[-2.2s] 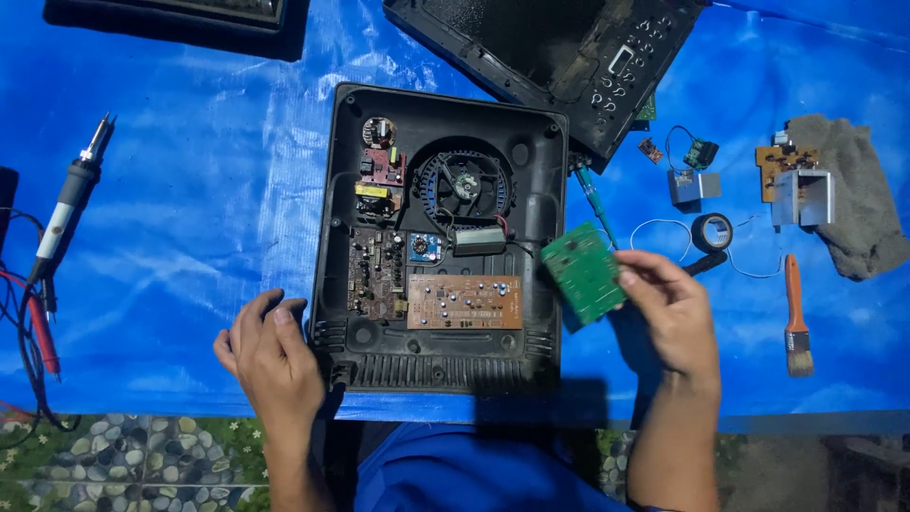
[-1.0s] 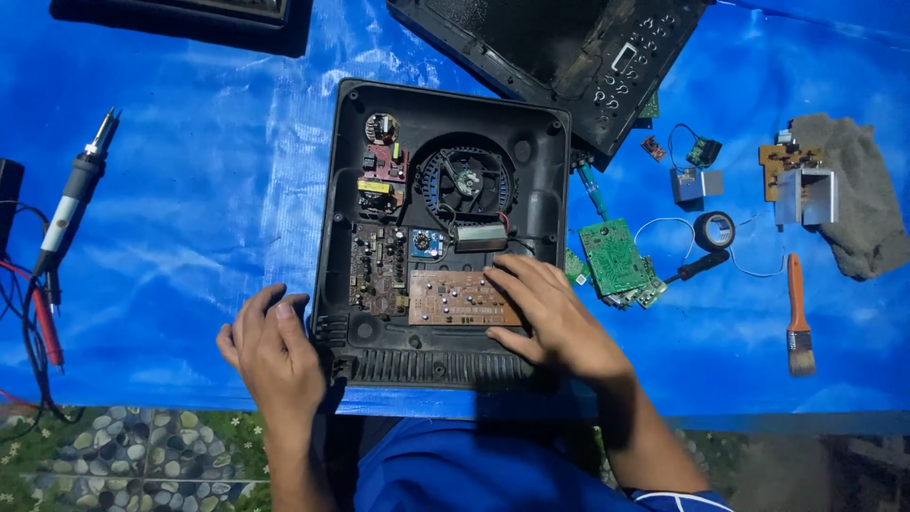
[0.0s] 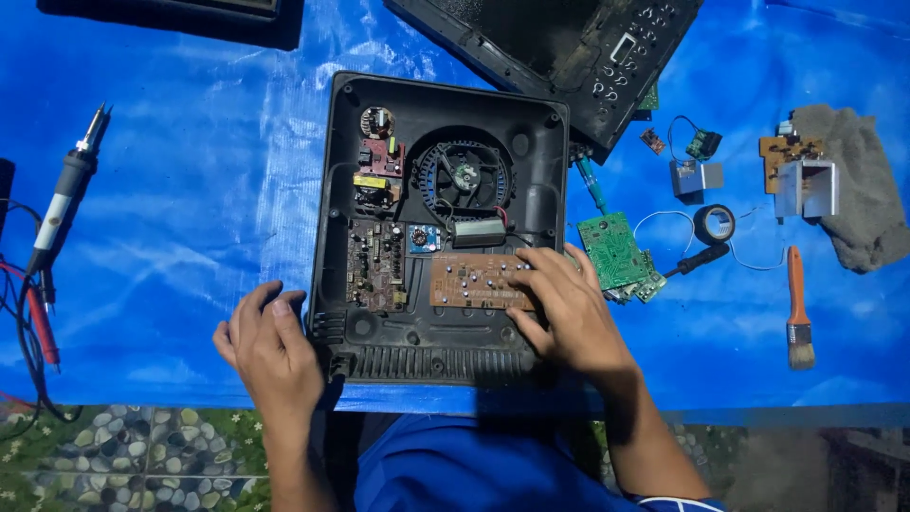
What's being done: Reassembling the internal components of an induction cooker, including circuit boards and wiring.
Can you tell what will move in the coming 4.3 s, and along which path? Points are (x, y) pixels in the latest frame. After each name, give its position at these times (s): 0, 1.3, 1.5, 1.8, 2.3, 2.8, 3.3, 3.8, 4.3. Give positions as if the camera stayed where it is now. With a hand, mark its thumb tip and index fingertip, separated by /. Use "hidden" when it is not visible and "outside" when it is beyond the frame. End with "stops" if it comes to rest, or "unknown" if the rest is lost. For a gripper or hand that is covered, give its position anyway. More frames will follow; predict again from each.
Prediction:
long brown circuit board: (485, 282) (464, 299) (465, 292) (463, 303) stops
right hand: (513, 313)/(515, 279) (496, 331)/(497, 300) (494, 325)/(495, 294) (493, 335)/(490, 300) (508, 332)/(512, 289) (505, 336)/(499, 285) (505, 336)/(501, 282) (513, 338)/(517, 283) (639, 266)/(651, 254)

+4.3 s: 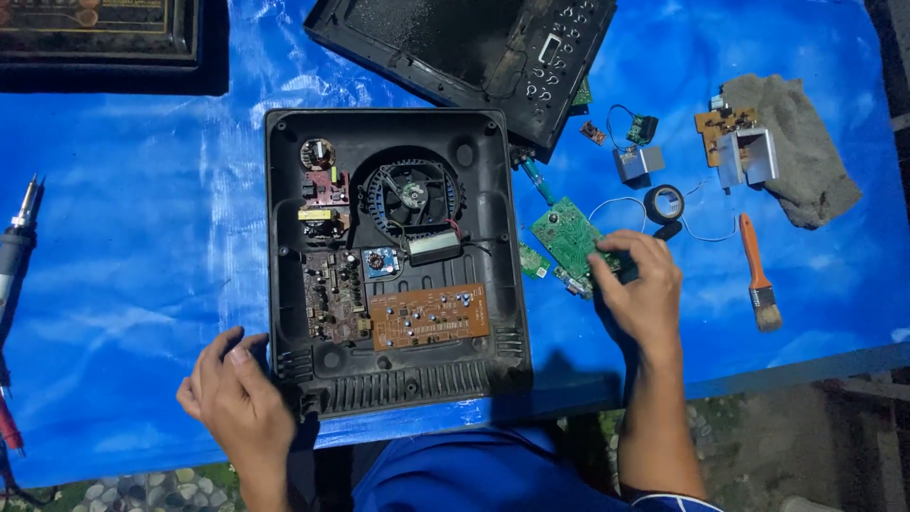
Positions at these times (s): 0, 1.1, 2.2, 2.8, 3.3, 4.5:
large green circuit board: (570, 238) (603, 189) (587, 149) stops
orange board with aluminium heatsink: (737, 145) (737, 145) (737, 145) (742, 143) (753, 149) (751, 157)
right hand: (594, 261)/(603, 248) (638, 216)/(642, 198) (655, 203)/(662, 186) (735, 172)/(751, 164) (737, 179)/(767, 163) (631, 246)/(640, 223)

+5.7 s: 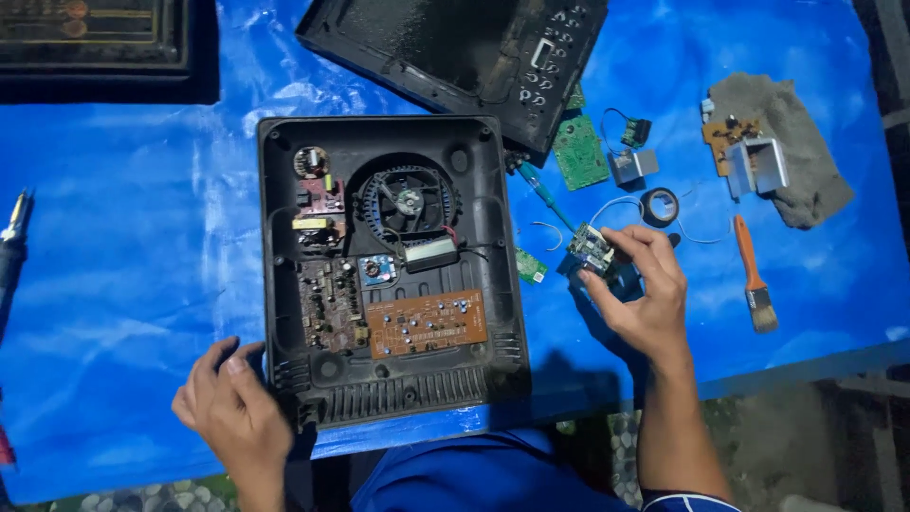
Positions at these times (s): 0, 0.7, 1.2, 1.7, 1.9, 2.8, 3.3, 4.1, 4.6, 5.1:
small green board with silver ports: (593, 249) (442, 296) (437, 307) (438, 285) (448, 208) (476, 184) (476, 204) (473, 215) (473, 213) (484, 197)
right hand: (585, 278)/(606, 232) (450, 321)/(435, 285) (444, 333)/(432, 295) (439, 318)/(433, 276) (451, 237)/(445, 196) (457, 200)/(480, 190) (474, 227)/(470, 181) (475, 240)/(477, 222) (474, 237)/(477, 221) (474, 217)/(492, 197)

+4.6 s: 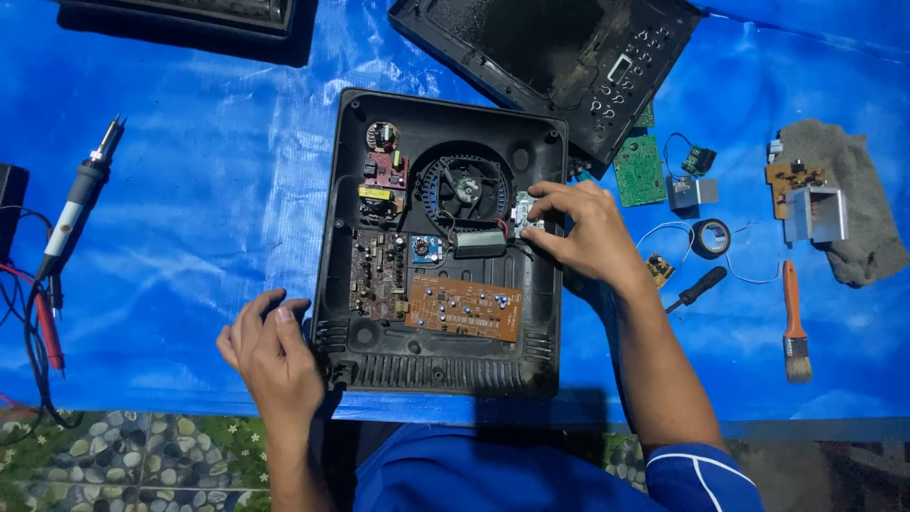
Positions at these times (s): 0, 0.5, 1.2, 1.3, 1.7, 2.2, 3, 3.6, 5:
small green board with silver ports: (528, 213) (542, 199) (540, 209) (540, 211) (528, 206) stops
small square yellow circuit board: (658, 270) (658, 270) (658, 270) (658, 270) (658, 270) (658, 270) (658, 270) (658, 270) (720, 239)
right hand: (529, 236)/(534, 221) (532, 216)/(556, 199) (552, 224)/(571, 211) (541, 231)/(570, 222) (525, 235)/(540, 226) (531, 231)/(542, 179) (530, 232)/(541, 181) (688, 229)/(711, 199) (723, 260)/(727, 238)

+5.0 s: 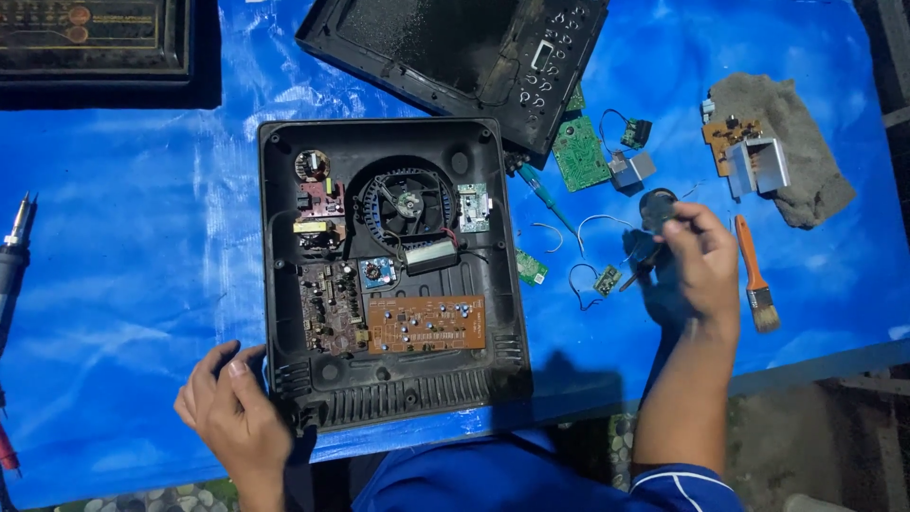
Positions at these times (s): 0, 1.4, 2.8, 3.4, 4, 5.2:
small square yellow circuit board: (658, 213) (455, 155) (455, 163) stops
right hand: (668, 231)/(669, 209) (462, 175)/(459, 147) (467, 172)/(458, 147) (468, 171)/(459, 149) (466, 168)/(460, 150) (486, 169)/(478, 143)

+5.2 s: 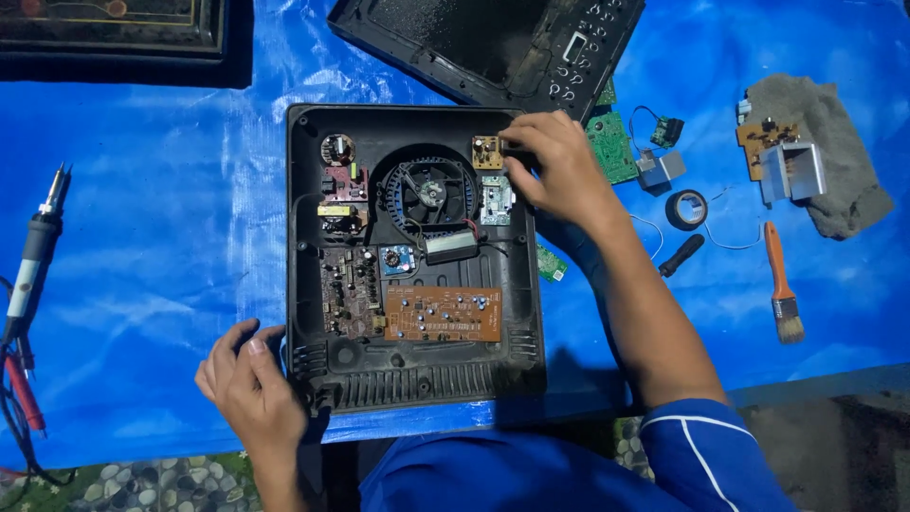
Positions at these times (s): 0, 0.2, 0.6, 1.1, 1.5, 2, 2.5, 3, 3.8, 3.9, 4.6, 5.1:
tiny green circuit board: hidden (622, 285) (628, 284) (632, 274) (627, 269) (621, 280) (512, 319) (494, 310) (468, 297) (475, 293) (461, 283) (458, 274)
right hand: (512, 160)/(506, 134) (574, 178)/(571, 149) (633, 305)/(638, 271) (630, 292)/(640, 262) (628, 286)/(632, 276) (617, 297)/(625, 263) (499, 327)/(495, 299) (467, 321)/(440, 293) (471, 311)/(453, 297) (467, 302)/(461, 283) (470, 293)/(457, 271) (472, 357)/(464, 294)

